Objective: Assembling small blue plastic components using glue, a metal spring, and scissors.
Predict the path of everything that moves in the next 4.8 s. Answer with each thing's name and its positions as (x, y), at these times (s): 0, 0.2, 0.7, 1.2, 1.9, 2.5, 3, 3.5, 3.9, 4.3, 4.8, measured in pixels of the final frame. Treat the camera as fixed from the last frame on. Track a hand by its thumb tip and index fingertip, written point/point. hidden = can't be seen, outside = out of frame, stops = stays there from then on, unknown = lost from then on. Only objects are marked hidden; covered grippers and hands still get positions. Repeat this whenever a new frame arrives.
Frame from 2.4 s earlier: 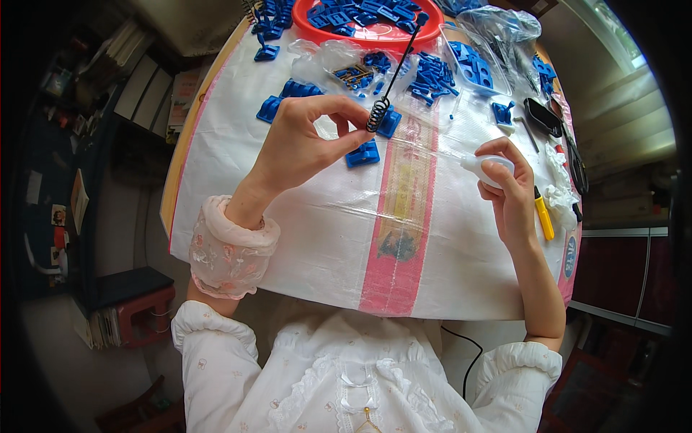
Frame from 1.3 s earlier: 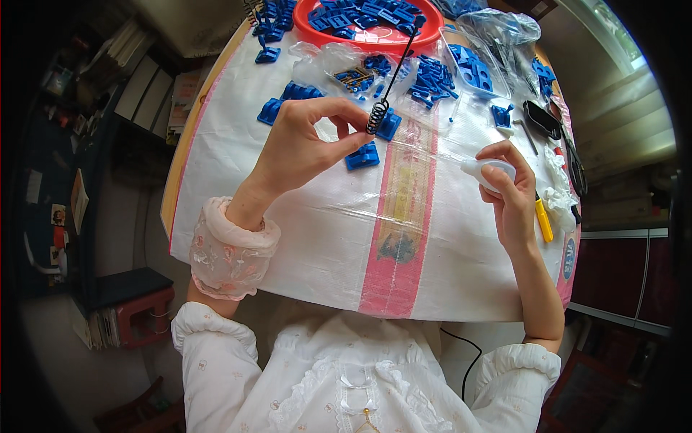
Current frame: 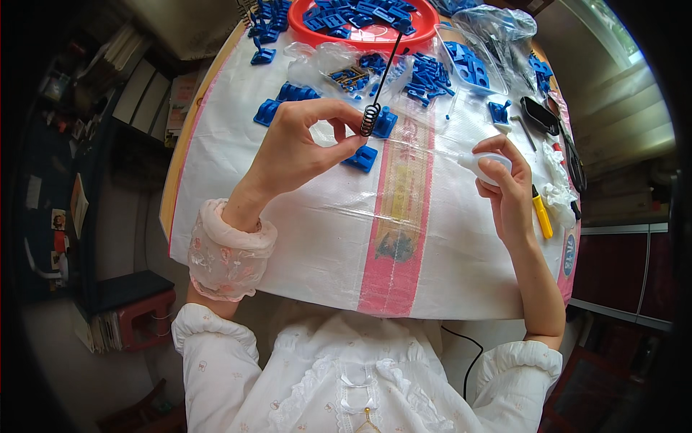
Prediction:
black spring antenna with blue plastic base: (370, 119) (369, 119) (363, 120) (363, 121) (364, 121) (365, 121) (376, 124) (376, 124) (378, 125) (386, 127) (392, 128)
small white glue bottle with thin nozzle: (489, 167) (489, 166) (486, 166) (483, 166) (483, 166) (501, 163) (578, 133) (543, 153) (528, 134) stops
left hand: (363, 141)/(365, 130) (361, 142)/(366, 129) (354, 140)/(362, 130) (354, 142)/(362, 131) (354, 141)/(363, 131) (354, 141)/(364, 129) (364, 143)/(369, 129) (371, 144)/(376, 130) (373, 145)/(378, 131) (378, 148)/(384, 126) (378, 145)/(388, 109)

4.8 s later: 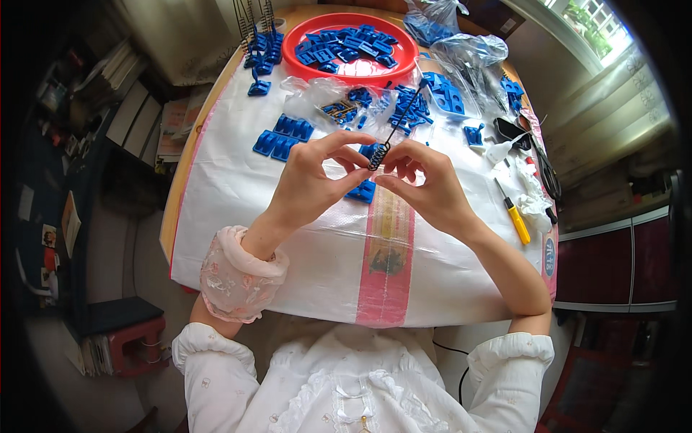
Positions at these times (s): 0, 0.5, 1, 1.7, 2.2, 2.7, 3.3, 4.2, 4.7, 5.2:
black spring antenna with blue plastic base: (378, 157) (379, 157) (381, 153) (415, 151) (461, 173) (467, 175) (469, 177) stops
left hand: (367, 172)/(374, 140) (362, 172)/(371, 143) (343, 168)/(352, 119) (358, 175)/(369, 131) (403, 224)/(405, 184) (432, 212)/(425, 181) stops
right hand: (379, 181)/(383, 164) (366, 175)/(378, 164) (369, 172)/(380, 161) (401, 168)/(405, 163) (440, 185)/(449, 183) (447, 185)/(457, 182) (449, 189)/(455, 181) (450, 195)/(448, 183) stops

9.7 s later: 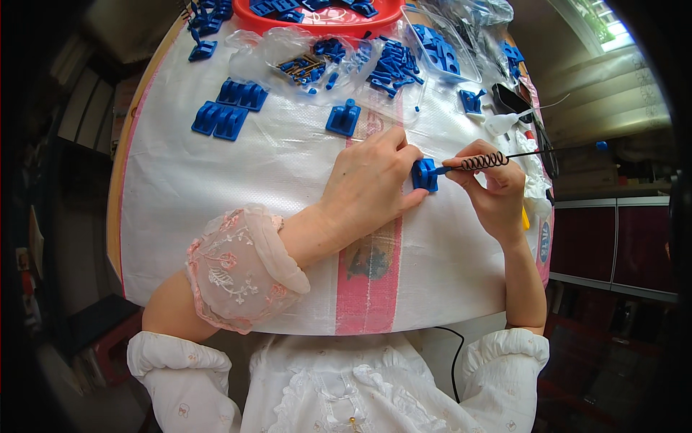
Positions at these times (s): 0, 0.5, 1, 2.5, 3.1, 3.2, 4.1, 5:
black spring antenna with blue plastic base: (479, 162) (479, 157) (486, 102) (356, 67) (462, 87) (478, 110) (501, 184) (484, 184)
left hand: (420, 192)/(416, 159) (418, 188)/(414, 157) (427, 176)/(430, 145) (301, 202)/(371, 173) (427, 162)/(422, 128) (431, 174)/(424, 138) (431, 207)/(426, 173) (425, 208)/(424, 176)
right hand: (446, 175)/(445, 164) (451, 179)/(455, 154) (493, 147)/(488, 118) (452, 171)/(445, 149) (491, 142)/(489, 122) (488, 145)/(487, 124) (464, 195)/(465, 175) (456, 195)/(454, 182)

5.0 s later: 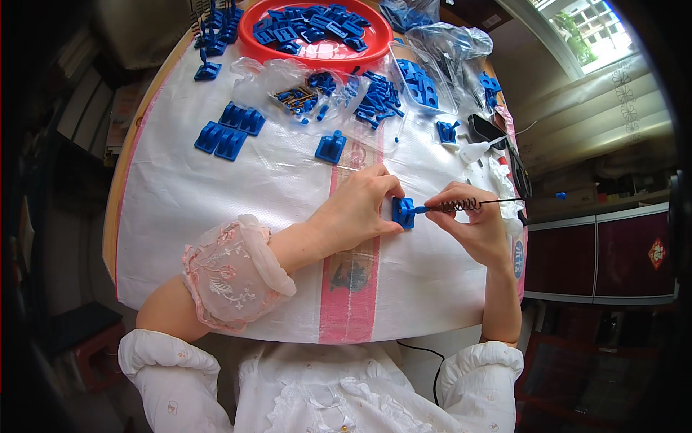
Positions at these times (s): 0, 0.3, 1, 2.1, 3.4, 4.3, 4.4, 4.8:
black spring antenna with blue plastic base: (455, 206) (450, 203) (452, 204) (449, 203) (435, 199) stops
left hand: (401, 228)/(401, 200) (400, 228)/(400, 199) (402, 224)/(400, 199) (402, 225)/(400, 199) (380, 191)/(393, 172) (381, 191)/(358, 194) (380, 193)/(359, 195) (376, 199)/(363, 198)

